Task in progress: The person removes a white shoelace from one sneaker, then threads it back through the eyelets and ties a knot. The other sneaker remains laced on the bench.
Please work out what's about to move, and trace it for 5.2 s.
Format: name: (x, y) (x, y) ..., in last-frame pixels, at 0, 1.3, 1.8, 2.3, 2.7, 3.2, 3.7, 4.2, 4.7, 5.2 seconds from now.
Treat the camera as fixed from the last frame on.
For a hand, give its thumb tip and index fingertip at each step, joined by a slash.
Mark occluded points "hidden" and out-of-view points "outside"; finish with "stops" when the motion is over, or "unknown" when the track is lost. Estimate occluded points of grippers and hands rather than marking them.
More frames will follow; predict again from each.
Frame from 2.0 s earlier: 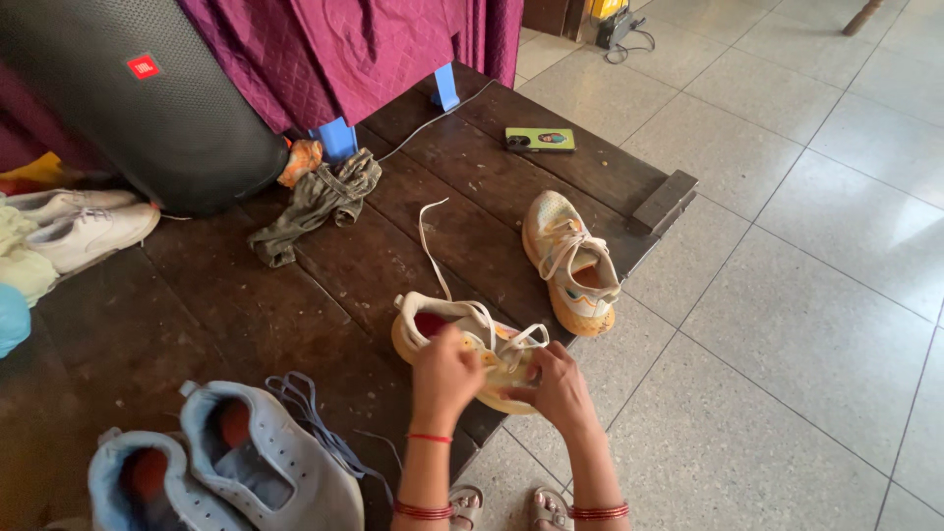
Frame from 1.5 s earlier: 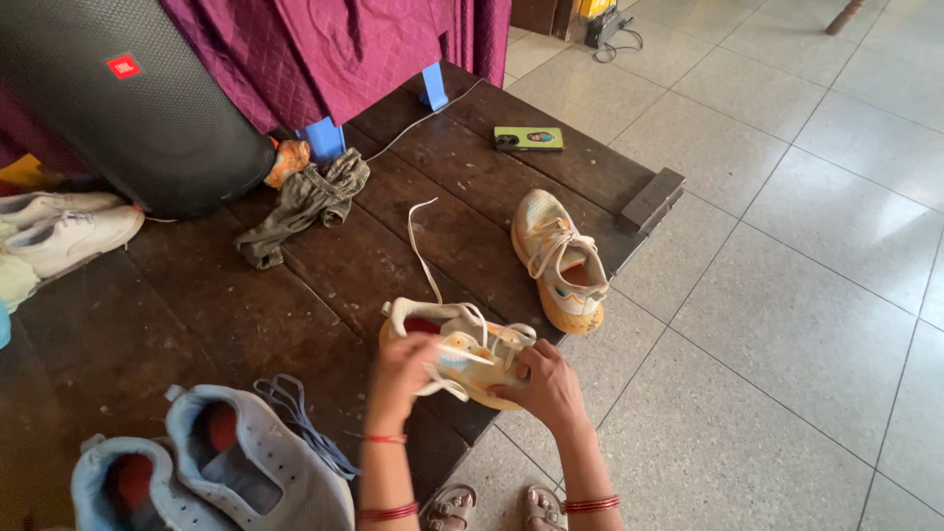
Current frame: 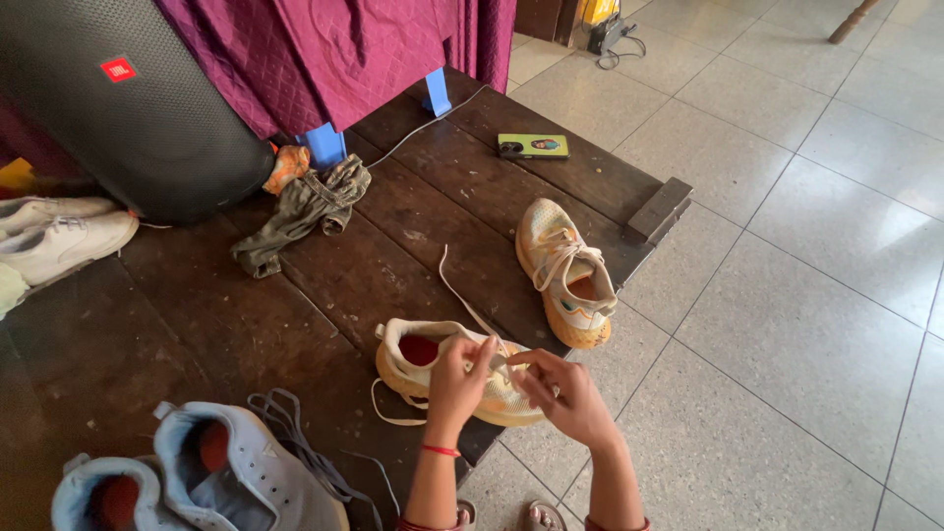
white shoelace: (493, 348) (527, 357) (541, 352) (525, 352) (548, 356) (509, 359) (511, 356) (515, 362) (554, 358) (459, 355)
left hand: (490, 337)/(483, 352) (549, 378)/(546, 397) (531, 374)/(516, 372) (529, 362)/(529, 351) (493, 350)/(495, 333) (501, 344)/(498, 342) (504, 341)/(500, 346) (497, 333)/(495, 337) (493, 333)/(491, 334) (322, 339)/(317, 339)
right hand: (519, 382)/(511, 365) (554, 339)/(540, 328) (591, 339)/(608, 307) (537, 374)/(552, 322) (680, 351)/(678, 343) (507, 364)/(511, 364) (508, 357)/(512, 356) (514, 374)/(527, 363) (620, 339)/(586, 335) (511, 375)/(530, 337)

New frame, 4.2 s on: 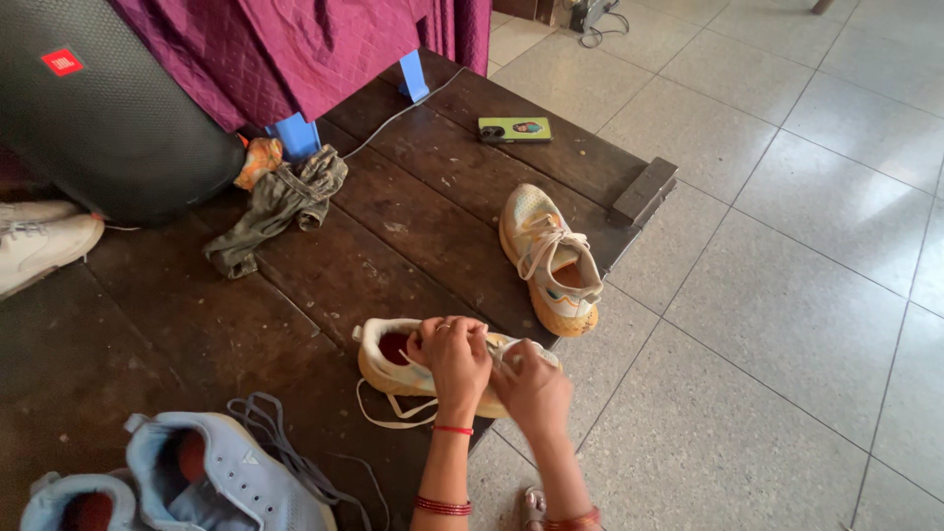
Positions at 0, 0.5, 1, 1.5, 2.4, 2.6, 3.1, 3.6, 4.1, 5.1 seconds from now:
white and yellow sneaker: (457, 367) (457, 368) (438, 385) (432, 397) (433, 382) (438, 374) (444, 375) (451, 371) (451, 370) (456, 379)
white shoelace: (499, 354) (537, 349) (439, 351) (472, 374) (415, 358) (410, 342) (457, 367) (456, 381) (487, 379) (439, 352)
left hand: (479, 326)/(477, 330) (475, 326)/(473, 327) (295, 342)/(290, 342) (462, 360)/(450, 356) (231, 357)/(234, 356) (261, 347)/(251, 338) (469, 339)/(466, 338) (416, 337)/(433, 300) (510, 377)/(522, 296) (404, 336)/(409, 316)
right hand: (498, 366)/(510, 355) (602, 327)/(569, 323) (494, 368)/(512, 328) (483, 375)/(504, 343) (484, 366)/(521, 348) (488, 368)/(522, 346) (488, 373)/(487, 342) (503, 367)/(505, 346) (511, 346)/(497, 348) (486, 343)/(473, 348)

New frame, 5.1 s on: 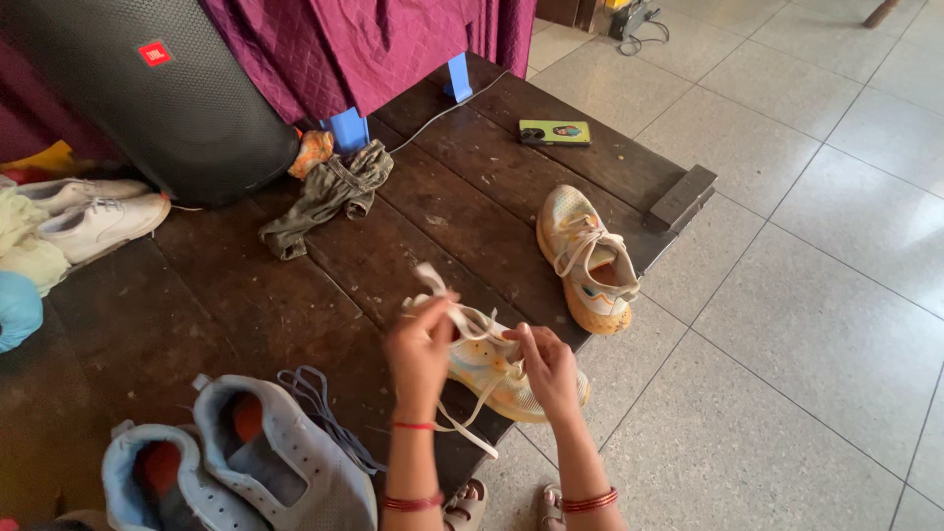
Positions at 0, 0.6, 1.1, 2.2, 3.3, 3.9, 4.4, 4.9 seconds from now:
white shoelace: (479, 336) (523, 337) (518, 325) (504, 359) (512, 358) (502, 357) (482, 388) (470, 383)
left hand: (449, 317)/(455, 298) (525, 321)/(533, 300) (507, 323)/(504, 286) (494, 368)/(489, 355) (497, 375)/(498, 368) (447, 343)/(442, 345) (434, 356)/(423, 353) (415, 363)/(424, 372)
right hand: (524, 331)/(510, 336) (551, 377)/(539, 371) (561, 345)/(539, 364) (513, 349)/(509, 343) (512, 362)/(507, 356) (505, 383)/(515, 351) (519, 380)/(538, 377) (519, 383)/(538, 375)

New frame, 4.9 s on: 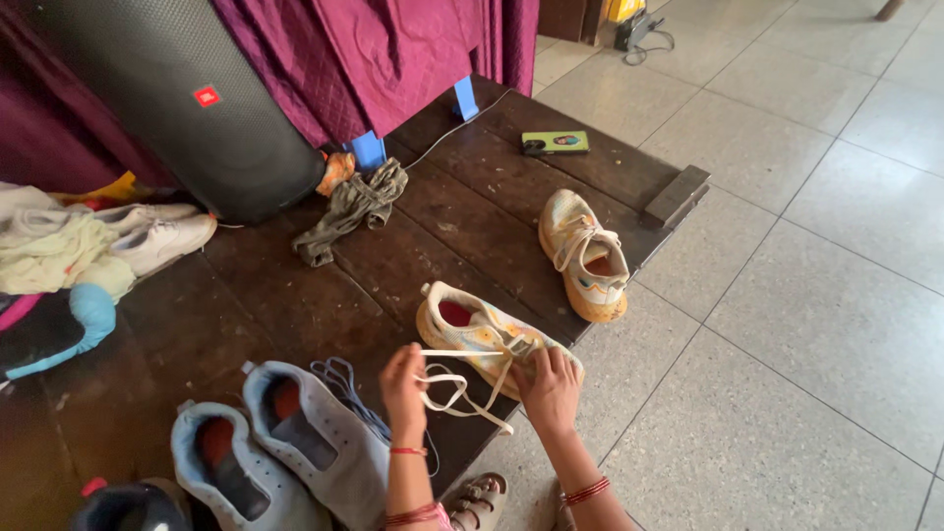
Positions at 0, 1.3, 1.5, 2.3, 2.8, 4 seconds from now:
white shoelace: (469, 369) (560, 356) (538, 352) (504, 347) (504, 347) (526, 344)
left hand: (418, 352)/(427, 360) (543, 414)/(547, 423) (480, 368)/(491, 373) (485, 354)/(492, 345) (497, 347)/(497, 342) (497, 329)/(501, 322)
right hand: (513, 366)/(530, 358) (604, 325)/(593, 322) (593, 347)/(591, 334) (511, 374)/(513, 343) (503, 357)/(506, 346) (501, 339)/(511, 340)

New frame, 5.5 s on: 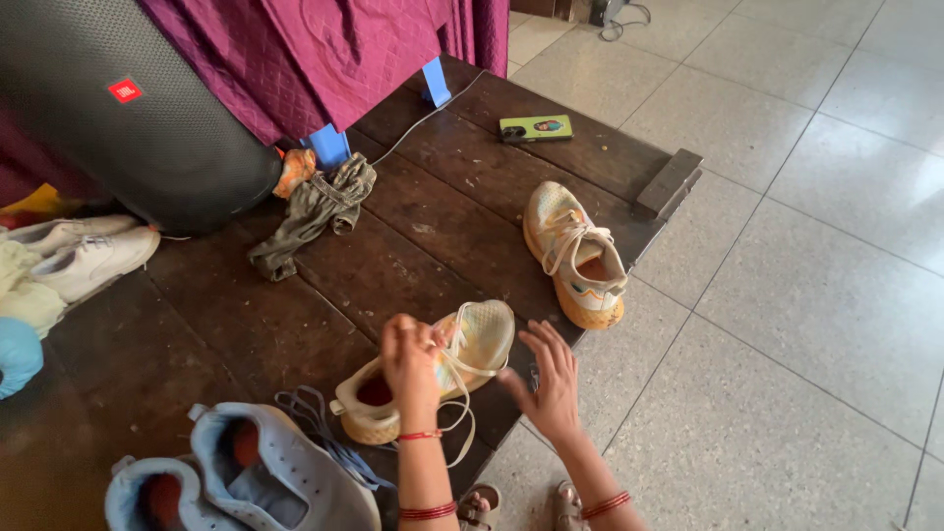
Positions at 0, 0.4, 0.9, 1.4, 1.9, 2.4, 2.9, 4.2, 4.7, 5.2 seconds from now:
white and yellow sneaker: (428, 372) (453, 390) (459, 401) (463, 405) (450, 396) (456, 400) (458, 407) (449, 405) (462, 391) (469, 393)
white shoelace: (457, 364) (478, 380) (480, 395) (484, 404) (471, 389) (468, 394) (481, 405) (466, 404) (478, 387) (493, 385)
left hand: (407, 321)/(413, 322) (446, 316)/(455, 319) (445, 316)/(452, 318) (431, 319)/(436, 318) (414, 305)/(419, 308) (419, 279)/(420, 284) (460, 376)/(459, 366) (445, 363)/(442, 362) (456, 357)/(451, 354) (476, 338)/(470, 340)
right hand: (500, 375)/(528, 335) (529, 347)/(523, 331) (526, 385)/(530, 380) (550, 393)/(545, 387) (498, 409)/(511, 389) (533, 380)/(544, 347) (559, 376)/(541, 390) (547, 389)/(531, 381) (569, 367)/(567, 366) (560, 355)/(539, 340)

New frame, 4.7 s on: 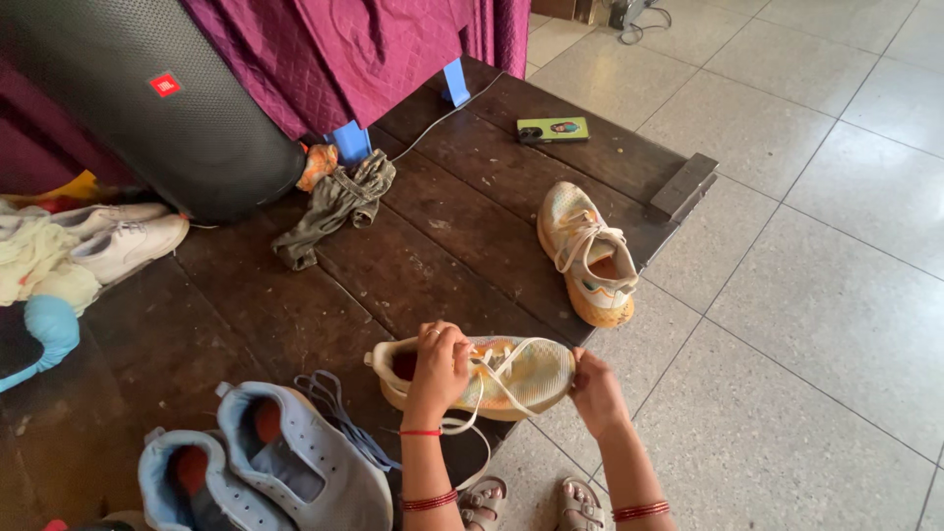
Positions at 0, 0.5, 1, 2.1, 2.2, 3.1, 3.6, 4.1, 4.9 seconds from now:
white and yellow sneaker: (472, 378) (478, 378) (481, 370) (485, 367) (485, 367) (476, 370) (476, 371) (474, 370) (487, 353)
white shoelace: (487, 373) (501, 372) (458, 300) (490, 336) (493, 338) (483, 355) (479, 362) (478, 361) (439, 362)
left hand: (467, 344)/(462, 341) (486, 327)/(480, 328) (318, 157)/(312, 160) (509, 347)/(520, 329) (513, 352)/(523, 333) (466, 373)/(470, 365) (460, 368)/(451, 359) (467, 385)/(460, 375) (244, 395)/(248, 392)
right hand: (576, 360)/(574, 359) (567, 346)/(548, 332) (514, 381)/(537, 340) (523, 353)/(505, 355) (523, 349)/(508, 351) (484, 360)/(485, 359) (482, 371)/(483, 370) (487, 374)/(482, 367) (508, 375)/(517, 365)

